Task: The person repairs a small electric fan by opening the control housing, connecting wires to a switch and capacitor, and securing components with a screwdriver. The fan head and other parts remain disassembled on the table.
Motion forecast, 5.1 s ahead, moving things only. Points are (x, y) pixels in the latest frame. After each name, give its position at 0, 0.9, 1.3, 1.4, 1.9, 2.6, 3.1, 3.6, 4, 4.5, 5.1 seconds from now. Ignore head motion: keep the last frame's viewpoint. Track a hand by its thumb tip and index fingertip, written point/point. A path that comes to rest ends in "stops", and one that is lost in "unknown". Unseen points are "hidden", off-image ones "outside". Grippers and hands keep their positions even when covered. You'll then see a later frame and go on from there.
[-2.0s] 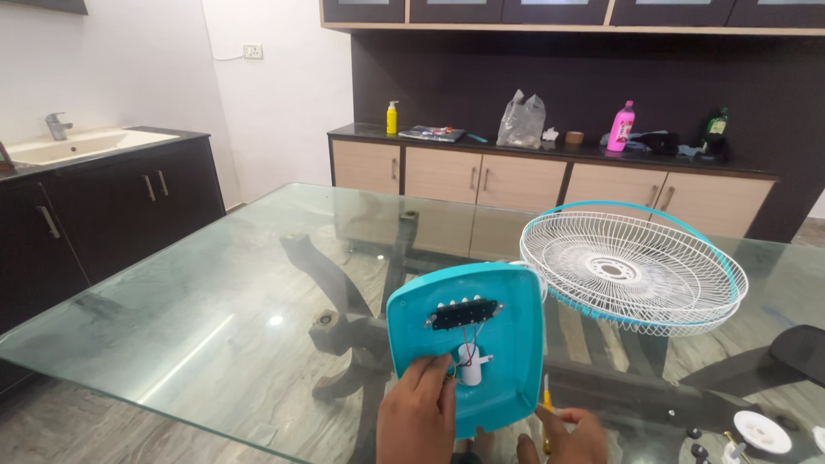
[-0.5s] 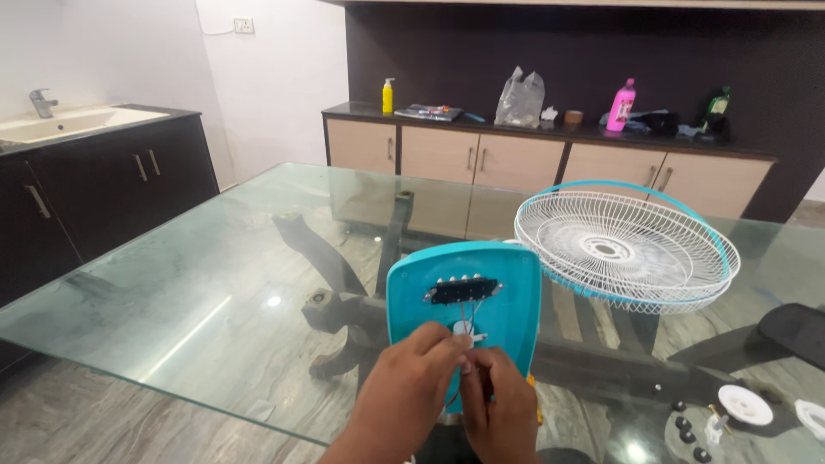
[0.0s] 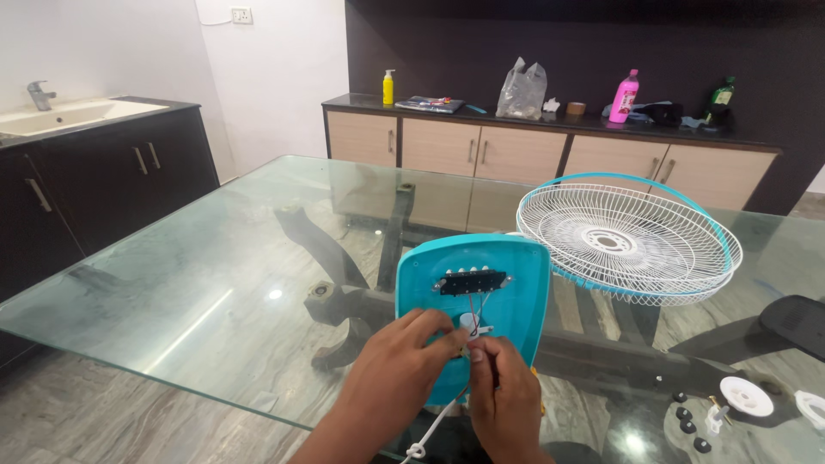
white power cord with wire ends: (436, 423) (439, 413) (438, 415) (430, 410) (433, 403) (436, 395) (437, 391) hidden hidden hidden hidden
left hand: (444, 357)/(465, 333) (469, 348)/(461, 344) (460, 312)/(437, 338) (452, 310)/(434, 322) (420, 301)/(417, 283) (414, 320)/(395, 289) (413, 324)/(391, 291) (437, 320)/(446, 310) (442, 306)/(454, 296) (459, 302)/(468, 284) (458, 304)/(471, 293)
right hand: (477, 350)/(475, 345) (474, 349)/(476, 351) (474, 350)/(477, 349) (472, 349)/(474, 346) (468, 328)/(473, 327) (463, 319)/(472, 319) (460, 318)/(468, 315) (459, 314)/(467, 312) (459, 311)/(467, 308) (471, 304)/(477, 300) (477, 301)/(482, 299)

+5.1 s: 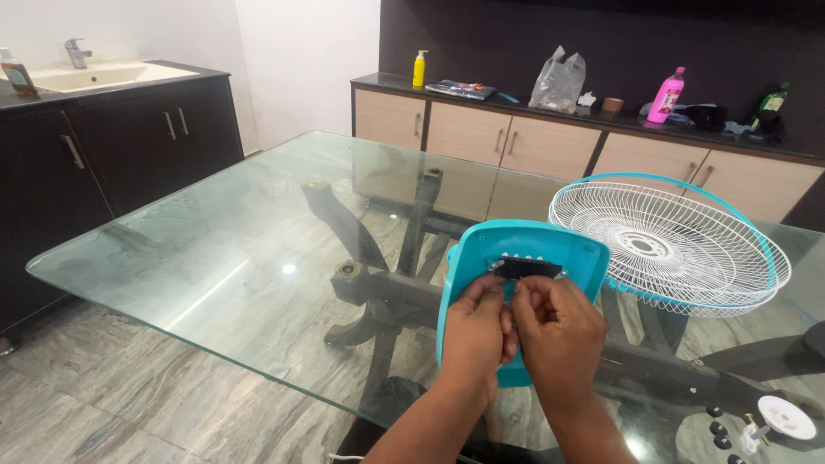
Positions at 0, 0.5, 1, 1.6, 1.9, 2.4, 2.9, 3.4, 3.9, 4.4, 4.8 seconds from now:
left hand: (497, 290)/(509, 279) (498, 282)/(508, 289) (499, 286)/(507, 290) (500, 289)/(513, 291) (501, 298)/(515, 291) (537, 314)/(506, 289) (534, 312)/(509, 294) (496, 293)/(510, 304) (500, 286)/(506, 293) (494, 290)/(499, 294) (497, 290)/(499, 290)
right hand: (518, 287)/(524, 286) (512, 291)/(519, 286) (509, 298)/(515, 293) (503, 305)/(510, 290) (505, 314)/(510, 296) (518, 314)/(518, 312) (512, 313)/(516, 310) (502, 311)/(511, 299) (501, 312)/(510, 300) (500, 314)/(507, 300) (498, 325)/(503, 309)

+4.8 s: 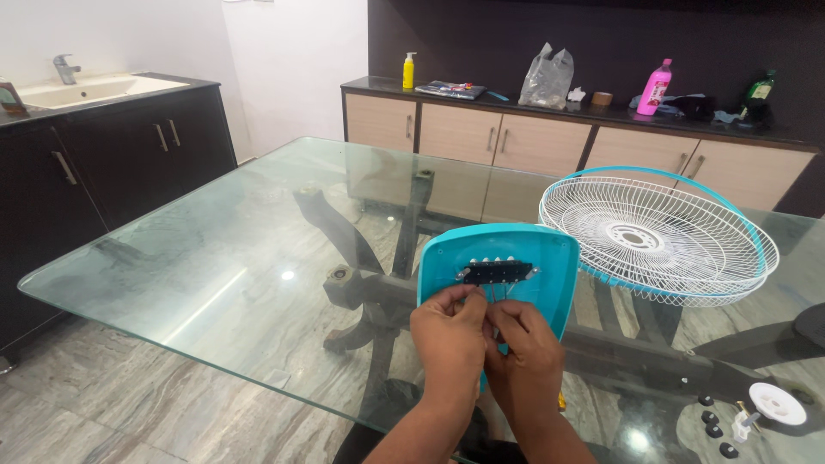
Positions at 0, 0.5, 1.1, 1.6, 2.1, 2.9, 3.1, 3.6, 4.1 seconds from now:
left hand: (481, 290)/(483, 291) (491, 306)/(492, 290) (470, 296)/(484, 300) (474, 288)/(489, 299) stops
right hand: (483, 326)/(487, 309) (480, 331)/(485, 312) (480, 321)/(487, 310) (480, 321)/(489, 306) (480, 322)/(490, 306) (541, 311)/(572, 287) (538, 308)/(569, 286) (540, 306)/(572, 285) (532, 312)/(561, 286)

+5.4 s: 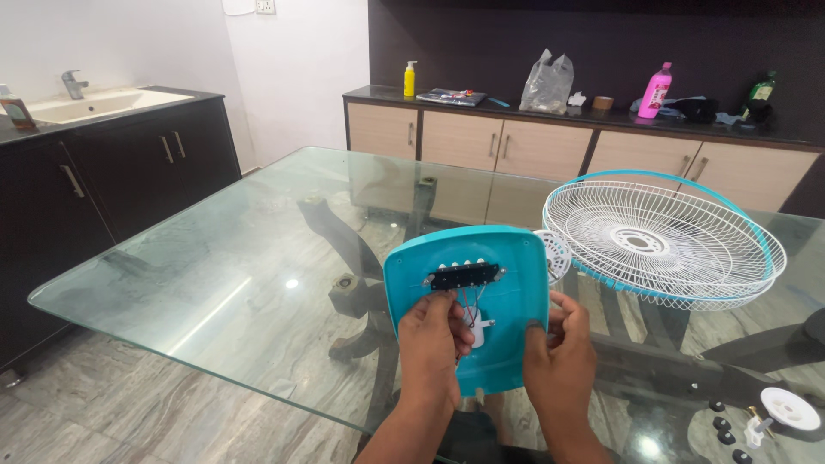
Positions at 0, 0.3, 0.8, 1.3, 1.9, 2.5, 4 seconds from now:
teal fan base housing: (469, 311) (469, 311) (469, 308) (473, 311) (488, 302) (464, 298) (467, 298)
yellow screwdriver: (559, 391) (559, 391) (559, 391) (559, 391) (559, 391) (559, 391) (612, 378)
left hand: (448, 294)/(457, 309) (449, 294)/(459, 296) (456, 293)/(457, 289) (385, 330)/(391, 305) (426, 305)/(412, 275) (411, 306)/(406, 286) (430, 318)/(425, 328)
right hand: (534, 317)/(549, 297) (531, 322)/(541, 302) (531, 322)/(540, 301) (542, 308)/(553, 293) (560, 310)/(546, 327) (606, 342)/(622, 309) (584, 369)/(589, 367)

